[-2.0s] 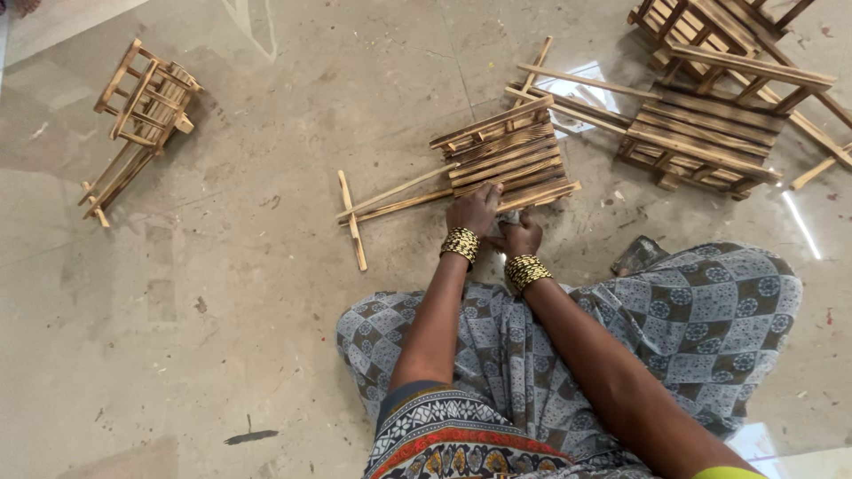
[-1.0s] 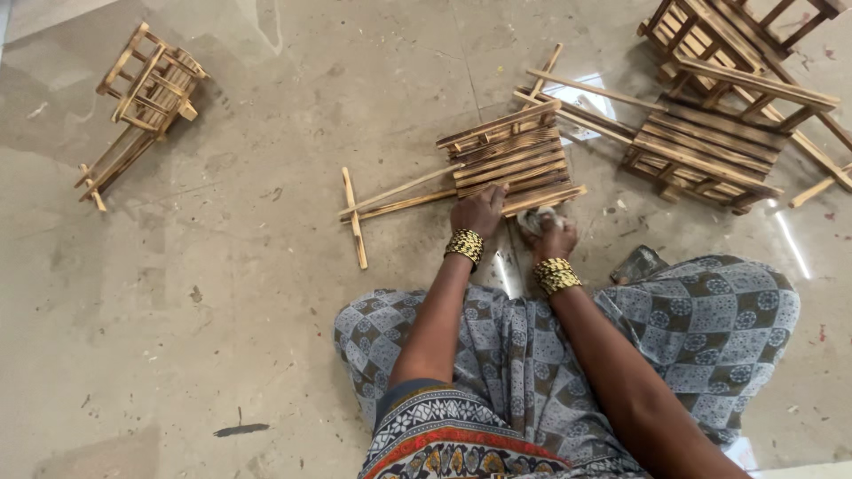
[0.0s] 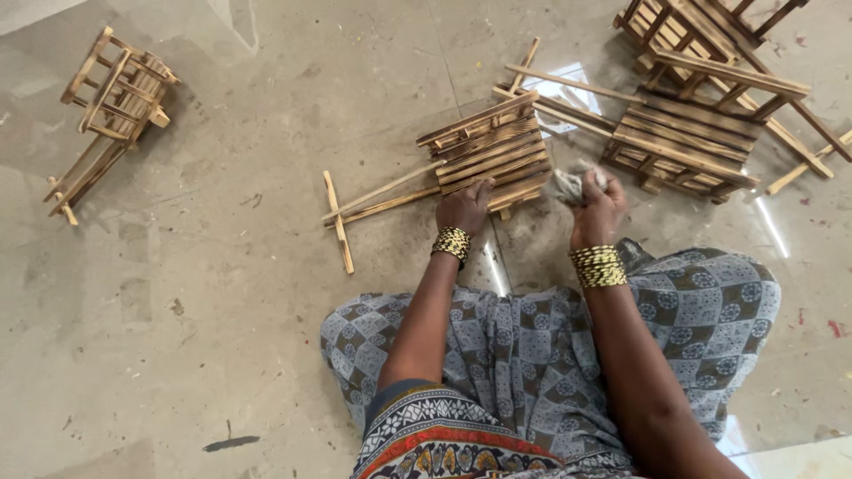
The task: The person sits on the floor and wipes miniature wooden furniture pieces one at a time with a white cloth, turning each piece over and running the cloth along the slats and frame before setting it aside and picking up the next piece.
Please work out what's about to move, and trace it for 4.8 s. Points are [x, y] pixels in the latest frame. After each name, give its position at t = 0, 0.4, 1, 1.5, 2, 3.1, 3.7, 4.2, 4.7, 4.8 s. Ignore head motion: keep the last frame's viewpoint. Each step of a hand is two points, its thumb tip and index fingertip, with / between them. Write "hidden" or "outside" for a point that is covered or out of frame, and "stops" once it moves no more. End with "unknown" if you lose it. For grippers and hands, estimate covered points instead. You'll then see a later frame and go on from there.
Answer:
miniature wooden cart: [490, 157] [493, 153] [506, 179] [506, 176] [508, 174] [502, 187] [503, 193] [507, 207] [490, 202] [484, 201]
white cloth: [572, 185] [499, 196] hidden hidden [506, 214] [528, 243] [496, 168] [537, 155] [508, 199] [496, 208]
left hand: [492, 185]/[485, 185] [493, 182]/[488, 183] [503, 193]/[495, 200] [501, 187]/[493, 212] [437, 163]/[425, 173] [410, 151]/[381, 160] [443, 152]/[406, 155] [419, 143]/[420, 133] [438, 139]/[443, 135] [434, 141]/[436, 136]
right hand: [592, 169]/[589, 165] [509, 202]/[497, 189] [538, 126]/[533, 108] [532, 132]/[524, 116] [515, 219]/[498, 207] [525, 238]/[514, 234] [520, 175]/[503, 148] [559, 142]/[558, 130] [504, 195]/[506, 183] [489, 220]/[487, 188]

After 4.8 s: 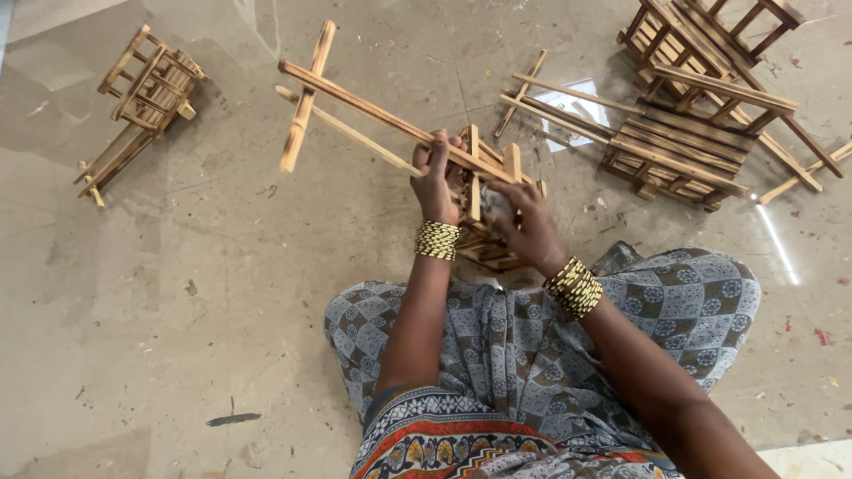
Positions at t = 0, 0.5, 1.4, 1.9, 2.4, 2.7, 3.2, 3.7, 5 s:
miniature wooden cart: [486, 200] [483, 202] [497, 199] [495, 196] [497, 184] [487, 185] stops
white cloth: [497, 206] [470, 238] [535, 146] [528, 191] [495, 267] [548, 181] [522, 210] [526, 163] [527, 217]
left hand: [442, 140]/[443, 136] [463, 192]/[421, 168] [496, 165]/[455, 136] [494, 153]/[451, 131] [493, 149]/[452, 129] [470, 146]/[432, 129] [460, 146]/[424, 132] [465, 157]/[426, 142] [463, 151]/[427, 135]
right hand: [489, 217]/[489, 187] [484, 243]/[471, 237] [545, 151]/[535, 141] [528, 202]/[526, 188] [506, 260]/[494, 258] [564, 171]/[560, 164] [524, 209]/[520, 202] [534, 162]/[519, 154] [532, 221]/[522, 214]

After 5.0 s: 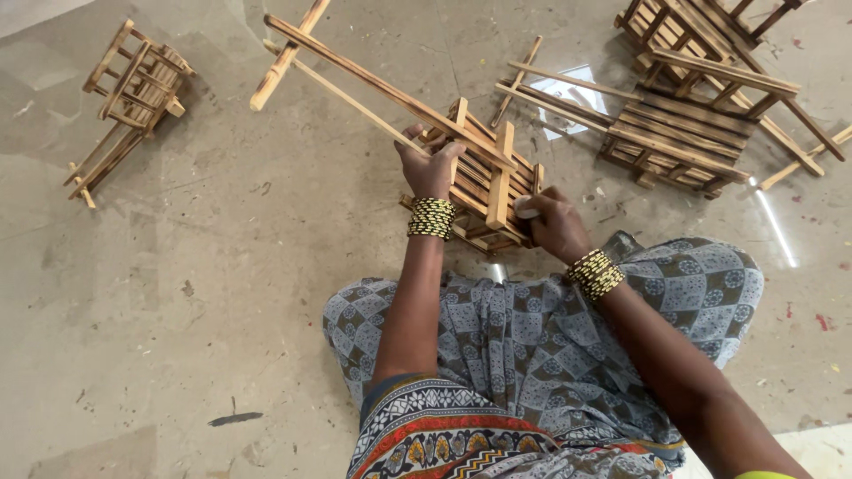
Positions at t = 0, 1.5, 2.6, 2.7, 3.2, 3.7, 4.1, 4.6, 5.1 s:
miniature wooden cart: [482, 180] [505, 197] [506, 196] [510, 194] [497, 196] [497, 192] [490, 182] [504, 174] [528, 139]
white cloth: [526, 209] [493, 124] [507, 147] [502, 142] [474, 161] [516, 183] [513, 202] [553, 178] [533, 176]
left hand: [459, 143]/[422, 128] [516, 157]/[462, 135] [517, 171]/[473, 138] [519, 169]/[464, 143] [491, 160]/[449, 140] [506, 171]/[444, 131] [490, 161]/[445, 141] [506, 181]/[479, 154] [482, 151]/[447, 143]
right hand: [530, 213]/[520, 206] [498, 132]/[507, 104] [511, 155]/[521, 128] [507, 153]/[520, 114] [480, 137]/[481, 123] [512, 185]/[516, 164] [510, 194]/[508, 177] [539, 187]/[525, 165] [525, 172]/[527, 164]

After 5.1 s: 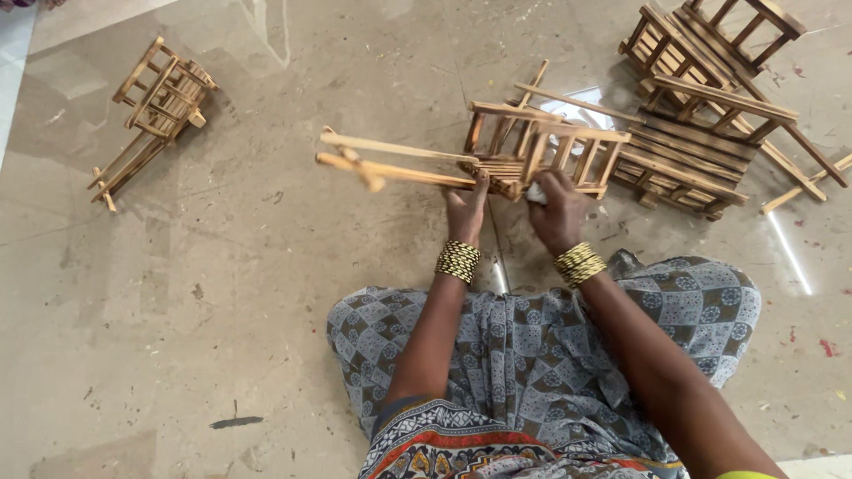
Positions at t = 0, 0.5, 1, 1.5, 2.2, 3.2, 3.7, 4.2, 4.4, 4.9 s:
miniature wooden cart: [532, 157] [514, 184] [508, 185] [509, 189] [515, 193] [517, 192] [521, 198] stops
white cloth: [537, 193] [482, 236] [501, 250] [495, 244] [487, 237] [482, 239] [500, 189] [528, 192] [515, 197] [530, 205]
left hand: [487, 168]/[454, 159] [456, 190]/[467, 189] [441, 196]/[460, 195] [458, 198]/[464, 201] [454, 204]/[473, 207] [460, 208]/[473, 205] [464, 211]/[458, 195] [463, 222]/[463, 204] [464, 223]/[467, 207] [467, 224]/[470, 207]
right hand: [529, 189]/[531, 181] [482, 250]/[479, 224] [513, 237]/[507, 225] [468, 241]/[465, 215] [508, 256]/[501, 238] [486, 235]/[483, 227] [483, 193]/[488, 190] [544, 184]/[541, 179] [521, 198]/[511, 171] [534, 202]/[525, 184]

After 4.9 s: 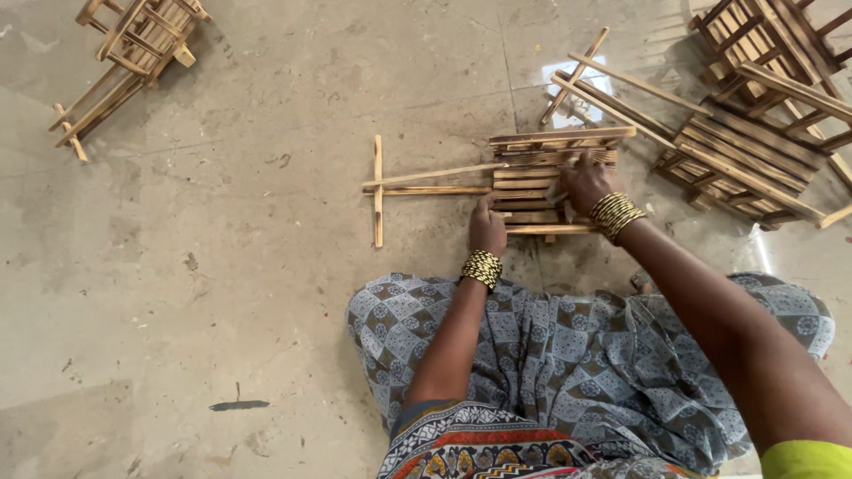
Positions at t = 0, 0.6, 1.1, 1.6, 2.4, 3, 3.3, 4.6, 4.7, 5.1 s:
miniature wooden cart: [552, 186] [553, 184] [550, 178] [549, 179] [551, 176] [548, 172] [545, 176] [601, 176] [598, 174] [598, 169]
white cloth: [560, 190] [528, 182] [540, 187] [552, 192] [482, 162] [573, 221] [594, 219] [521, 150] [521, 161] [522, 100]
left hand: [492, 205]/[495, 187] [485, 208]/[487, 191] [481, 200]/[485, 185] [480, 198]/[479, 182] [485, 201]/[486, 190] [479, 185]/[487, 174] [451, 175]/[443, 194] [524, 82]/[504, 64] [514, 85]/[496, 69] [515, 94]/[499, 76]
right hand: [564, 188]/[557, 167] [532, 177]/[535, 170] [509, 208]/[518, 200] [554, 185]/[552, 179] [489, 165]/[480, 140] [590, 231]/[587, 213] [608, 235]/[602, 209] [517, 165]/[525, 135] [518, 169]/[524, 139] [532, 119]/[528, 82]

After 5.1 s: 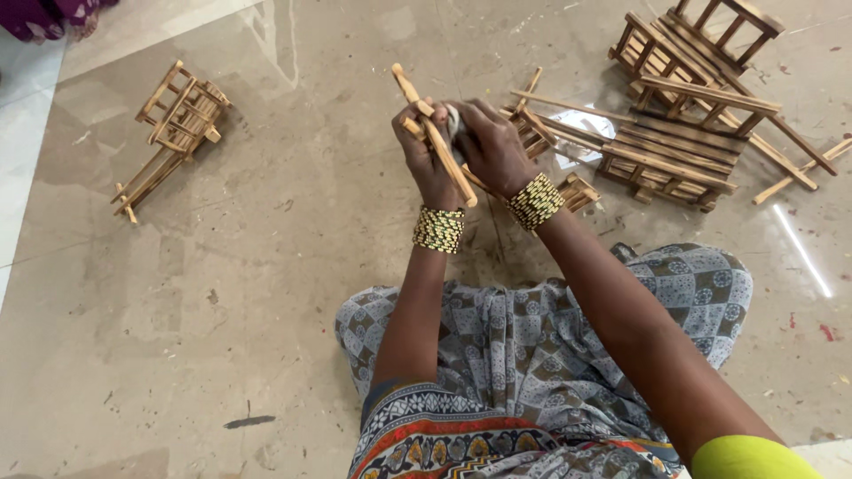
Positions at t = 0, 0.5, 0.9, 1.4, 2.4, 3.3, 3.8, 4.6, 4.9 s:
white cloth: [453, 124] [466, 136] [456, 196] [455, 221] [457, 79] [509, 164] [500, 177] [481, 166] [475, 170]
left hand: [441, 118]/[428, 107] [428, 115]/[423, 106] [450, 110]/[436, 97] [455, 112]/[439, 102] [490, 137]/[443, 105] [471, 116]/[460, 93] [464, 119]/[453, 94] [444, 139]/[433, 124] [454, 128]/[442, 111]
right hand: [464, 137]/[454, 109] [480, 146]/[463, 117] [465, 198]/[439, 191] [463, 225]/[442, 221] [460, 73]/[446, 71] [500, 206]/[499, 162] [488, 218]/[484, 179] [486, 143]/[482, 133] [476, 169]/[479, 153]

